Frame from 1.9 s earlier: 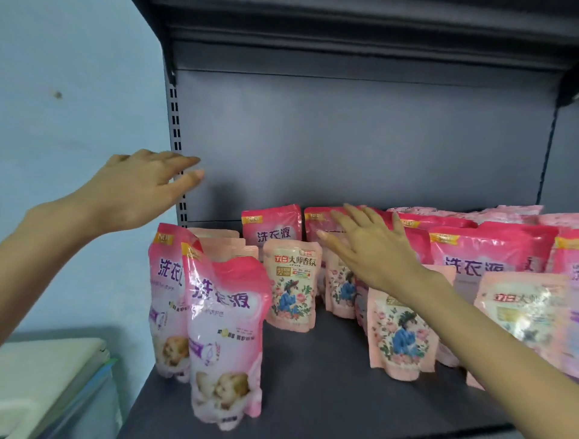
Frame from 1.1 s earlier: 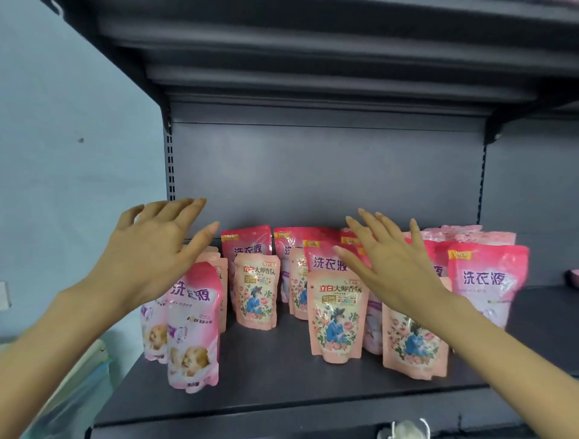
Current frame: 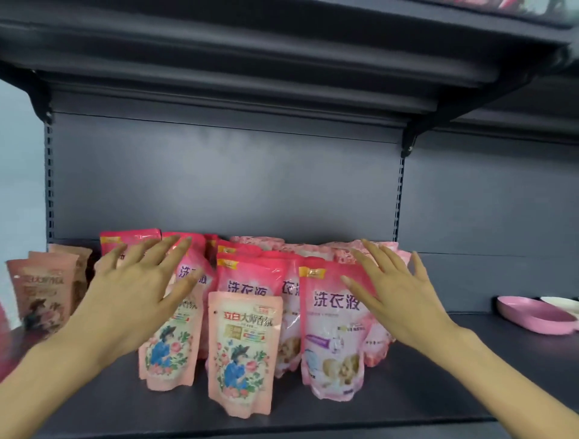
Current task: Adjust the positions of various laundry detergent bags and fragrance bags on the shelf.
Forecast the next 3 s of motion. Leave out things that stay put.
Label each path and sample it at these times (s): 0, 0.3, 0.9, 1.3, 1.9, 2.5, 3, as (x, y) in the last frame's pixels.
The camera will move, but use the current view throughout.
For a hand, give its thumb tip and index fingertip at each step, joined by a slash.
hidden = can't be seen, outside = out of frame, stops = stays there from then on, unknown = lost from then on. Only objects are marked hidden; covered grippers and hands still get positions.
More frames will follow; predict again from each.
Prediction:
left hand: (196, 274)/(177, 259) (235, 247)/(214, 237) (318, 223)/(304, 201) (361, 230)/(335, 213) (344, 243)/(340, 241) (335, 247)/(332, 246) (340, 240)/(342, 242)
right hand: (351, 280)/(350, 244) (372, 270)/(370, 239) (398, 236)/(398, 221) (405, 233)/(402, 220) (380, 235)/(381, 238) (377, 244)/(379, 245) (389, 241)/(394, 243)

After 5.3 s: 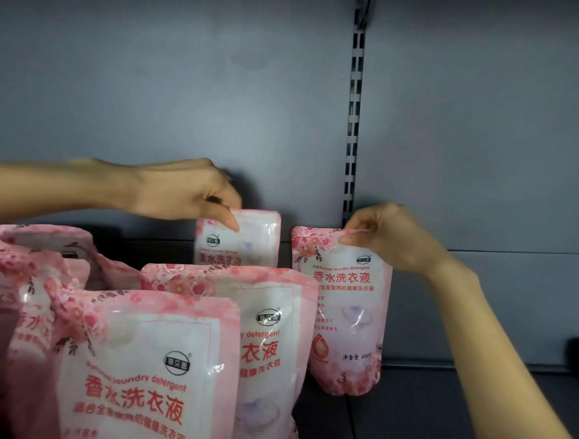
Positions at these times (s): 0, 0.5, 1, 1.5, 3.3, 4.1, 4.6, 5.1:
pale pink floral perfumed detergent pouch: (237, 244) (229, 248) (239, 250) (240, 252) (202, 292) stops
pale pink floral perfumed detergent pouch: (267, 353) (267, 353) (267, 353) (267, 353) (331, 342) (349, 344) (354, 347) (356, 347)
pale pink floral perfumed detergent pouch: (116, 274) (116, 274) (116, 274) (116, 274) (123, 270) (140, 268) (152, 266) (215, 273)
left hand: (251, 230)/(229, 233) (245, 235)/(237, 234) (255, 239)/(243, 237) (221, 239)/(222, 237) (112, 274)/(79, 282) unknown
right hand: (334, 238)/(343, 240) (331, 231)/(338, 234) (333, 235)/(341, 239) (335, 232)/(342, 237) (337, 246)/(340, 253) (345, 258)/(354, 253) (347, 261)/(358, 264) (347, 258)/(358, 258)

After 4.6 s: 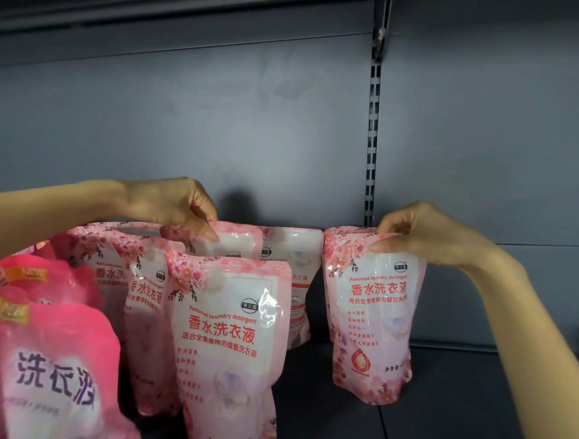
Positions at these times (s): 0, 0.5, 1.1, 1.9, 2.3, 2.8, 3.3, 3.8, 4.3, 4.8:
pale pink floral perfumed detergent pouch: (374, 317) (375, 317) (375, 316) (377, 315) (377, 316) (374, 330) (374, 330) (374, 330) (374, 330) hidden
pale pink floral perfumed detergent pouch: (226, 246) (268, 253) (297, 305) (299, 306) (302, 311) (247, 326) stops
pale pink floral perfumed detergent pouch: (228, 344) (228, 344) (228, 344) (228, 344) (228, 344) (228, 344) (228, 344) (234, 362) (258, 348) (336, 351)
pale pink floral perfumed detergent pouch: (149, 317) (149, 317) (149, 317) (149, 317) (149, 317) (149, 317) (153, 269) (160, 268) (150, 268) (152, 266)
left hand: (221, 242)/(208, 243) (265, 230)/(258, 233) (294, 245)/(288, 245) (290, 243)/(282, 249) (282, 249)/(279, 256) (187, 231)/(186, 249) (136, 243)/(153, 239) (134, 237)/(157, 238) (137, 263)/(134, 258) (144, 256)/(140, 259)
right hand: (367, 248)/(375, 250) (367, 246)/(376, 246) (368, 249)/(377, 249) (370, 249)/(380, 249) (367, 247)/(367, 242) (286, 225)/(274, 226) (200, 250)/(208, 251) (191, 282)/(210, 275) (243, 276)/(257, 265) (334, 270)/(340, 266)

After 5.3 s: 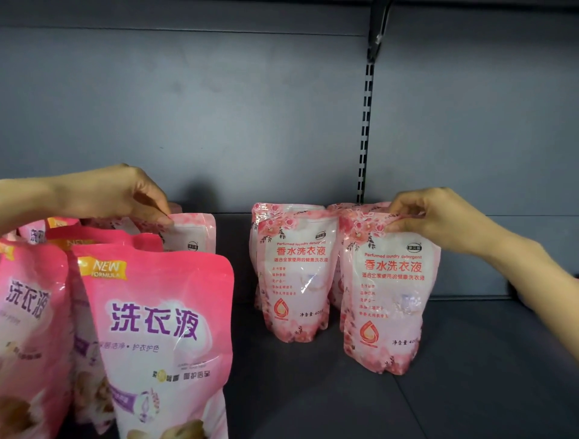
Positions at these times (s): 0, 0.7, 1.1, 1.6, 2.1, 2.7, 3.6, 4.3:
pale pink floral perfumed detergent pouch: (185, 237) (185, 237) (205, 240) (250, 268) (294, 290) (297, 293) (281, 264) (281, 264)
pale pink floral perfumed detergent pouch: (157, 241) (157, 241) (157, 241) (157, 241) (157, 241) (157, 241) (136, 226) (140, 212)
left hand: (179, 234)/(175, 232) (156, 228)/(141, 234) (179, 202)/(177, 208) (226, 182)/(225, 183) (263, 224)/(262, 225) (241, 221)/(241, 227) (98, 210)/(107, 204) (104, 170)/(108, 181)
right hand: (383, 231)/(387, 226) (313, 201)/(311, 189) (222, 228)/(224, 218) (276, 201)/(283, 195) (314, 225)/(324, 220) (304, 219)/(303, 212) (135, 219)/(153, 211) (165, 182)/(170, 175)

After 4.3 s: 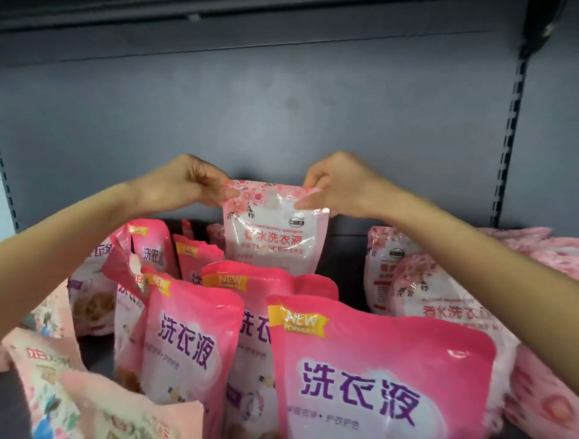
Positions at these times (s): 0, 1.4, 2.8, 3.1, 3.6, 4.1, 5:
pale pink floral perfumed detergent pouch: (274, 240) (534, 367) (535, 409) stops
left hand: (246, 196)/(240, 206) (463, 264)/(458, 260) (487, 274)/(429, 278) (345, 243)/(305, 196) (195, 224)/(226, 180) (205, 223)/(222, 190) (220, 242)/(214, 239)
right hand: (294, 206)/(305, 200) (561, 248)/(568, 246) (538, 247)/(485, 242) (436, 245)/(391, 199) (326, 232)/(309, 182) (270, 230)/(278, 192) (281, 240)/(285, 236)

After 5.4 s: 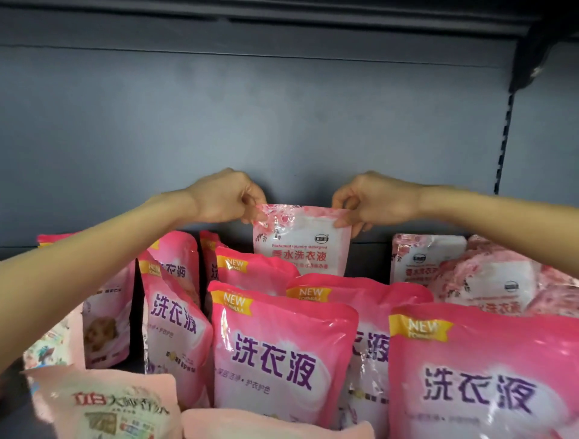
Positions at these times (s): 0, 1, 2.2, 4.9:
pale pink floral perfumed detergent pouch: (301, 246) (435, 193) outside outside
left hand: (259, 218)/(261, 221) (410, 104)/(403, 109) outside unknown
right hand: (333, 226)/(338, 226) (516, 108)/(513, 124) outside outside

